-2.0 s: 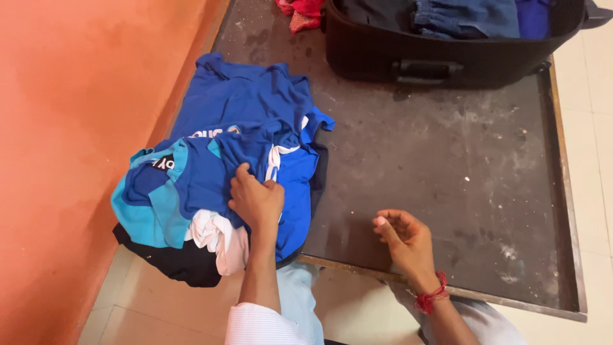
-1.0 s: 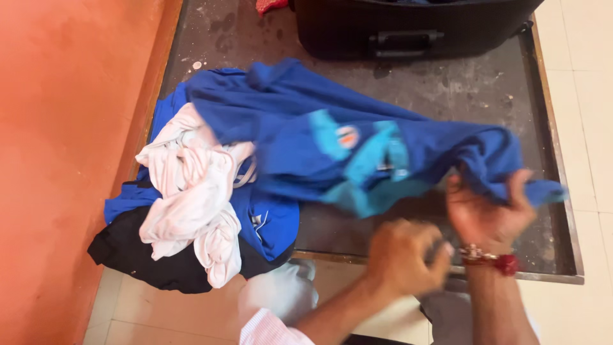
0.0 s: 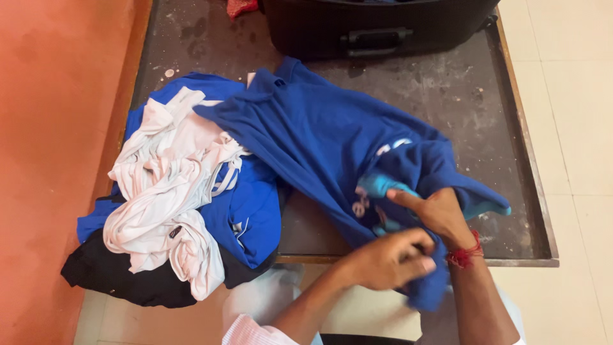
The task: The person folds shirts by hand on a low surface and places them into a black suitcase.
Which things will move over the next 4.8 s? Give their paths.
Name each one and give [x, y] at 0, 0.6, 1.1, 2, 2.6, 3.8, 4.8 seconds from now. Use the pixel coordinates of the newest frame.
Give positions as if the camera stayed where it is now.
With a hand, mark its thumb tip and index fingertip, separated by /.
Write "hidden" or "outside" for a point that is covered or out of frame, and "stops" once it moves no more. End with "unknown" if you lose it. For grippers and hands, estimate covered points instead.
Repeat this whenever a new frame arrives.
blue BharatPe polo shirt with teal collar: [359, 158] [385, 208] [411, 252] [366, 226] [354, 209] [354, 192] [365, 197]
left hand: [430, 269]/[431, 258] [352, 204]/[364, 160] outside/[412, 315] [307, 165]/[297, 165] [326, 172]/[298, 148] [346, 218]/[347, 201] [370, 223]/[365, 216]
right hand: [397, 191]/[408, 165] [461, 230]/[431, 197] [448, 181]/[442, 168] [437, 247]/[429, 213] [427, 192]/[460, 161] [354, 201]/[375, 193] [380, 203]/[390, 213]

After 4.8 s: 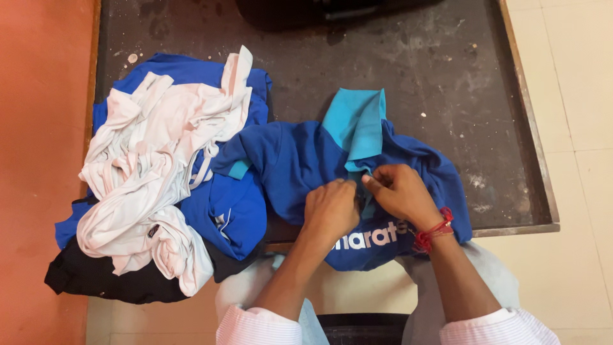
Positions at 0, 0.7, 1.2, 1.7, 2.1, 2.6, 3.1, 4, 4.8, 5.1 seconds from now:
blue BharatPe polo shirt with teal collar: [350, 175] [354, 183] [354, 185] [355, 185] [354, 186] [352, 185] [352, 185] [353, 188] [351, 180] [353, 183]
left hand: [356, 201]/[351, 195] [358, 175]/[354, 180] [354, 174]/[350, 177] [356, 169]/[353, 172] [353, 175]/[349, 178] [352, 172]/[349, 177] [356, 172]/[353, 178] [351, 171]/[353, 178] [353, 211]/[361, 202] [355, 196]/[345, 201]
right hand: [366, 181]/[377, 189] [365, 176]/[368, 179] [365, 176]/[362, 177] [365, 175]/[365, 177] [363, 175]/[363, 176] [372, 179]/[362, 177] [358, 179]/[361, 181] [355, 182]/[361, 178] [357, 163]/[384, 158] [385, 134]/[389, 131]

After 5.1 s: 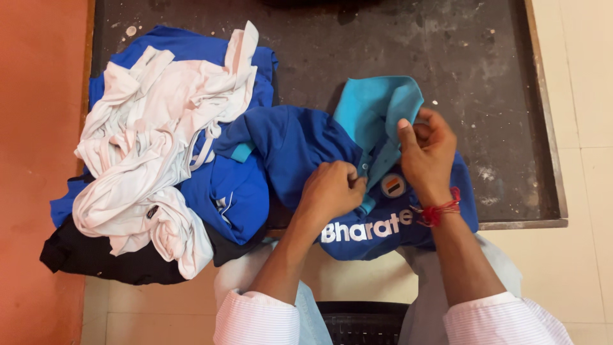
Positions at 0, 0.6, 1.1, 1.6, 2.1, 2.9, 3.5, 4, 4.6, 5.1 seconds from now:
left hand: [364, 184]/[353, 190] [368, 177]/[358, 142] [364, 172]/[360, 164] [366, 150]/[362, 156] [353, 146]/[350, 150] [357, 147]/[357, 151] [356, 147]/[355, 151] [362, 147]/[356, 154] [352, 145]/[346, 148] [380, 176]/[376, 160]
right hand: [399, 121]/[402, 118] [372, 153]/[372, 151] [385, 152]/[386, 161] [375, 145]/[375, 152] [374, 146]/[374, 145] [373, 149]/[366, 149] [374, 150]/[367, 151] [362, 154]/[362, 154] [361, 149]/[358, 148] [374, 141]/[394, 131]

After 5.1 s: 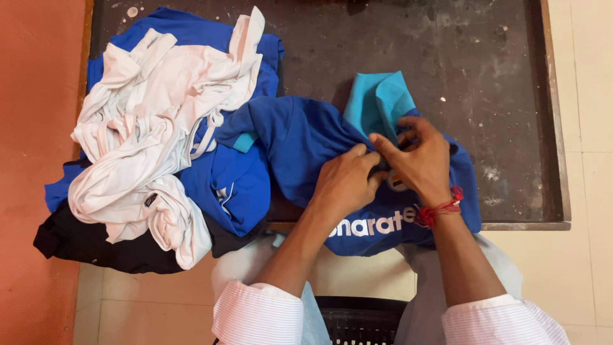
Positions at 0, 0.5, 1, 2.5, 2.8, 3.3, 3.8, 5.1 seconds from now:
blue BharatPe polo shirt with teal collar: [362, 168] [366, 168] [364, 169] [364, 174] [362, 176] [356, 180] [357, 180] [362, 179]
left hand: [383, 172]/[380, 155] [367, 153]/[355, 154] [364, 161]/[362, 159] [364, 130]/[358, 145] [366, 152]/[359, 138] [348, 132]/[355, 129] [353, 133]/[349, 126] [365, 154]/[373, 128]
right hand: [379, 136]/[399, 127] [409, 144]/[440, 99] [384, 136]/[387, 121] [384, 142]/[382, 108] [397, 140]/[381, 122] [400, 137]/[396, 134] [415, 117]/[408, 112] [404, 144]/[404, 130]

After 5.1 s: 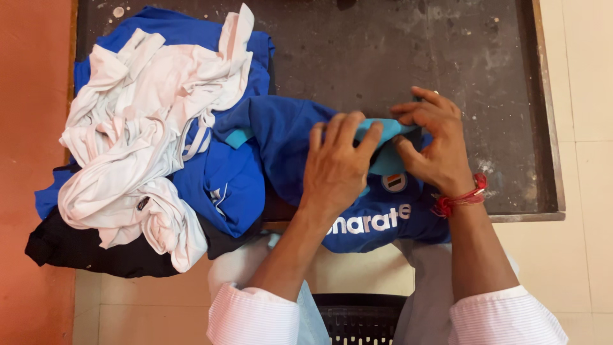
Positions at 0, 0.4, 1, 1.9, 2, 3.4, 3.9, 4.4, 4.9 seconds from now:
left hand: [365, 151]/[373, 125] [357, 144]/[366, 129] [363, 149]/[374, 131] [369, 153]/[382, 123] [372, 153]/[384, 134] [360, 126]/[337, 137] [365, 122]/[353, 127] [344, 108]/[331, 116] [362, 121]/[335, 98]
right hand: [404, 141]/[404, 127] [408, 146]/[421, 131] [429, 143]/[421, 126] [424, 145]/[414, 141] [422, 147]/[411, 141] [387, 174]/[399, 148] [379, 153]/[400, 153] [402, 122]/[419, 134] [395, 128]/[412, 141]

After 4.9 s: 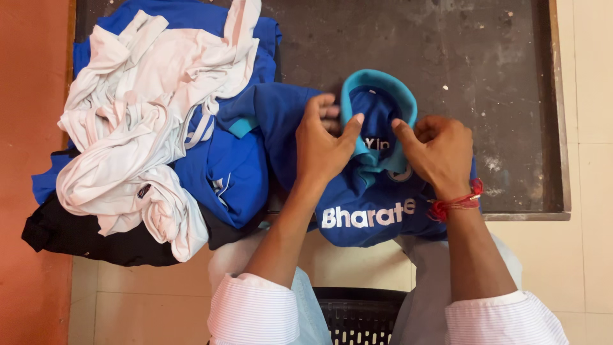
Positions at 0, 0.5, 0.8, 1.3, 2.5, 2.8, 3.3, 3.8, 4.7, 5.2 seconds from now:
blue BharatPe polo shirt with teal collar: [362, 169] [361, 165] [361, 165] [362, 165] [372, 166] [373, 164] [375, 167] [385, 155] [395, 215] [439, 263]
left hand: [364, 114]/[336, 90] [363, 113]/[345, 102] [362, 126]/[354, 123] [324, 117]/[328, 96] [298, 111]/[282, 120] [320, 108]/[314, 103] [316, 159]/[309, 148] [303, 107]/[295, 87] [308, 155]/[274, 118] [183, 45]/[78, 29]
right hand: [397, 122]/[414, 135] [407, 105]/[419, 132] [391, 130]/[399, 149] [429, 114]/[436, 105] [455, 112]/[466, 121] [462, 115]/[465, 106] [448, 126]/[461, 117] [501, 91]/[494, 99] [482, 220]/[493, 173] outside

